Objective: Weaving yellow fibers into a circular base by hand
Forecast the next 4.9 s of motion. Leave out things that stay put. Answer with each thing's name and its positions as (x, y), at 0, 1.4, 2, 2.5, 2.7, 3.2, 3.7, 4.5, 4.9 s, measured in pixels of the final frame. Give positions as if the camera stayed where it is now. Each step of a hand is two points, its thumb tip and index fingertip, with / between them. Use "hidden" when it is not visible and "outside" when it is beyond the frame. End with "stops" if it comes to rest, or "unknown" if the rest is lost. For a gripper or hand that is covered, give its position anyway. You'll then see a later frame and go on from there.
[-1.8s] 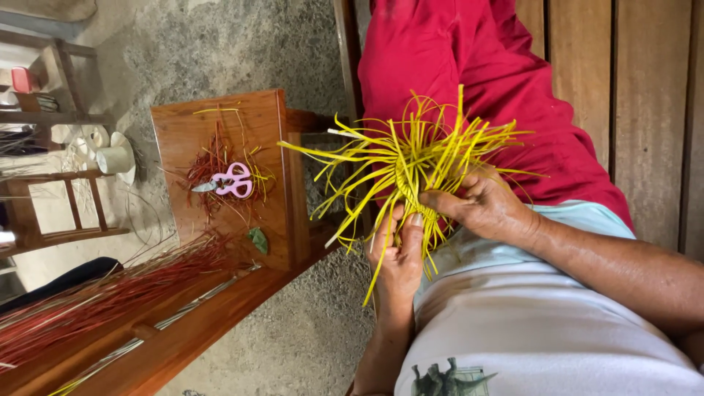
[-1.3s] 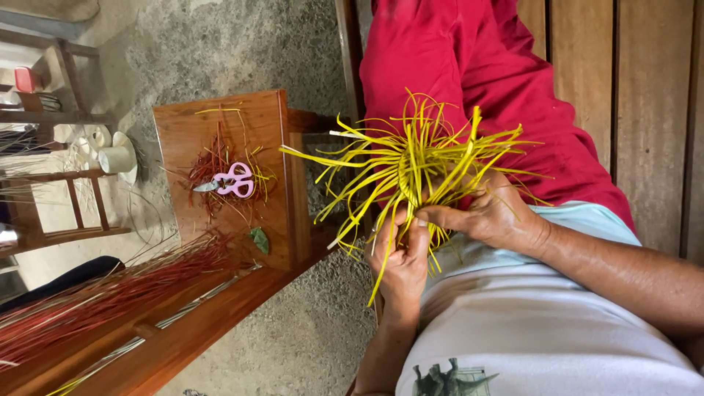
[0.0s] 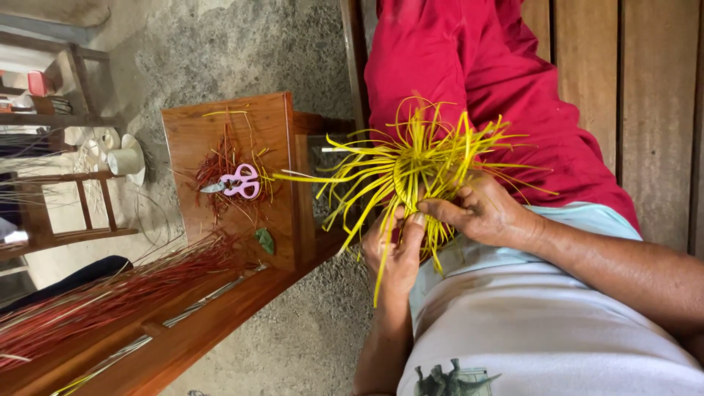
left hand: (418, 218)/(414, 216) (422, 214)/(420, 213) (424, 212)/(422, 213) (425, 214)/(422, 208) (426, 211)/(422, 204) (430, 217)/(422, 208) (430, 215)/(422, 210) (403, 216)/(399, 209) (413, 222)/(406, 217)
right hand: (425, 210)/(468, 221) (436, 204)/(448, 206) (428, 212)/(436, 210) (425, 200)/(428, 196) (427, 202)/(428, 193) (435, 211)/(442, 207) (428, 199)/(442, 203) (428, 198)/(438, 201) (427, 208)/(431, 206)

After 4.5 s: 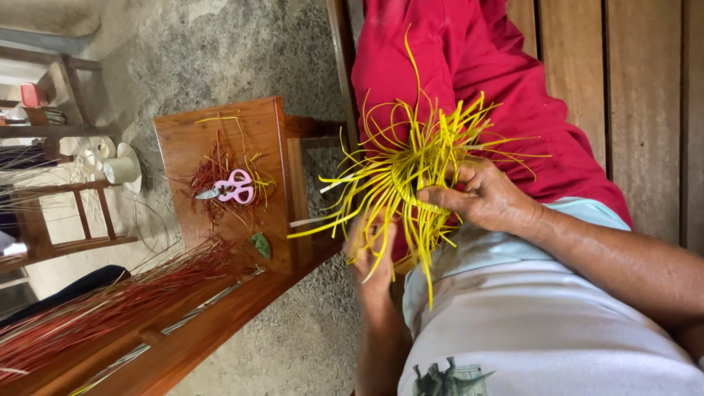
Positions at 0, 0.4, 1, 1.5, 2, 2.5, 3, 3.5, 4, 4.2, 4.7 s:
left hand: (396, 219)/(392, 212) (406, 225)/(399, 220) (416, 210)/(407, 204) (428, 207)/(417, 199) (430, 207)/(414, 203) (428, 211)/(415, 203) (431, 210)/(416, 200) (425, 212)/(412, 203) (423, 215)/(421, 215) (424, 215)/(417, 215) (426, 214)/(415, 208)
right hand: (418, 202)/(429, 204) (418, 212)/(422, 209) (421, 193)/(430, 190) (432, 209)/(450, 211) (431, 219)/(438, 212) (436, 219)/(454, 216) (431, 196)/(441, 194) (432, 207)/(449, 199) (439, 216)/(444, 206) (441, 223)/(436, 199) (461, 219)/(463, 201)

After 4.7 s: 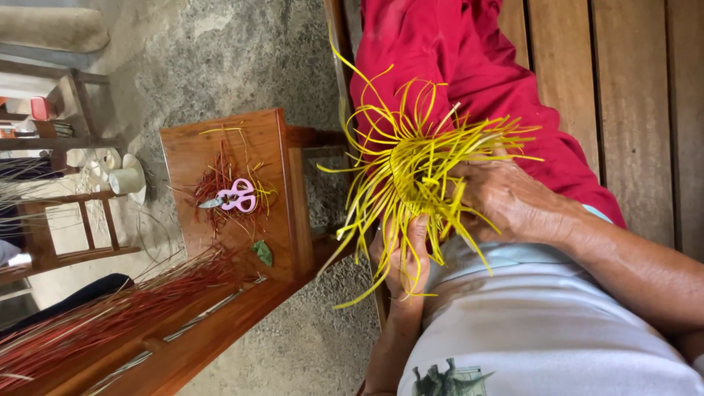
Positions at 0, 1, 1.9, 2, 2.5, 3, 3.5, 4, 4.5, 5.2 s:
left hand: (425, 220)/(414, 214) (419, 215)/(409, 213) (439, 212)/(420, 201) (433, 198)/(423, 198) (428, 206)/(427, 211) (434, 205)/(431, 204) (427, 209)/(422, 204) (430, 198)/(422, 194) (410, 241)/(407, 211) (411, 224)/(416, 221)
right hand: (460, 225)/(462, 207) (437, 215)/(422, 207) (456, 210)/(448, 196) (457, 201)/(442, 179) (443, 205)/(440, 206) (441, 207)/(446, 211) (440, 206)/(446, 212) (430, 206)/(433, 211) (435, 202)/(441, 201) (430, 214)/(434, 214)

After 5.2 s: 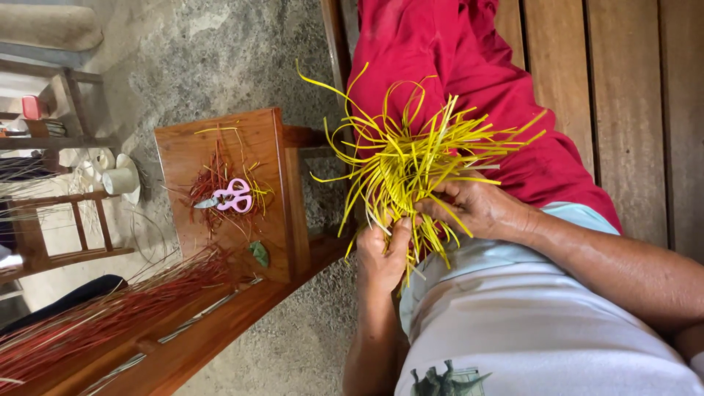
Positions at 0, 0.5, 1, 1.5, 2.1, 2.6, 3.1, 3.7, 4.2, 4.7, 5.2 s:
left hand: (409, 224)/(413, 221) (413, 221)/(408, 211) (409, 220)/(411, 228) (419, 220)/(414, 224) (421, 214)/(419, 219) (417, 223)/(406, 222) (407, 219)/(407, 218) (403, 215)/(404, 210) (407, 220)/(410, 218) (407, 208)/(408, 208) (410, 213)/(408, 207)
right hand: (427, 214)/(431, 214) (423, 208)/(425, 211) (421, 211)/(422, 204) (424, 215)/(425, 213) (418, 206)/(437, 212) (406, 210)/(419, 207) (412, 198)/(418, 194) (410, 203)/(422, 213) (415, 201)/(433, 214) (421, 198)/(419, 192) (424, 206)/(423, 193)

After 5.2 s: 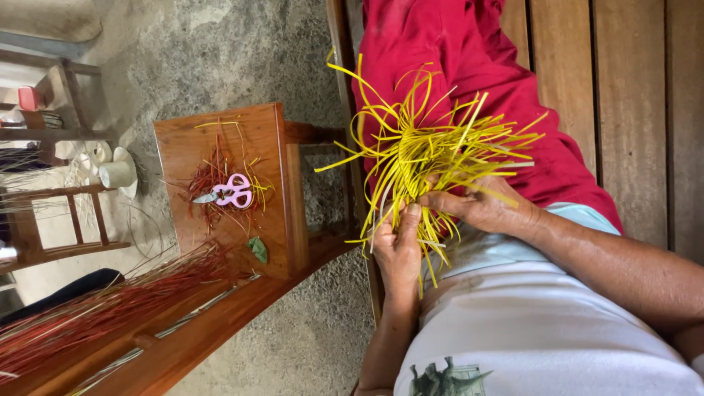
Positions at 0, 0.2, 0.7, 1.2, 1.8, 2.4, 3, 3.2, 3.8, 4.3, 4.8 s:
left hand: (413, 209)/(411, 203) (412, 209)/(408, 205) (411, 212)/(409, 204) (413, 207)/(416, 219) (412, 226)/(408, 223) (401, 215)/(391, 203) (413, 202)/(419, 210) (418, 206)/(413, 199) stops
right hand: (428, 202)/(427, 189) (433, 211)/(425, 198) (426, 205)/(423, 202) (431, 204)/(422, 197) (422, 201)/(419, 199) (417, 200)/(417, 197) (439, 187)/(427, 176) (437, 192)/(432, 188) (428, 189)/(425, 183) (438, 196)/(414, 190) (439, 191)/(432, 177)

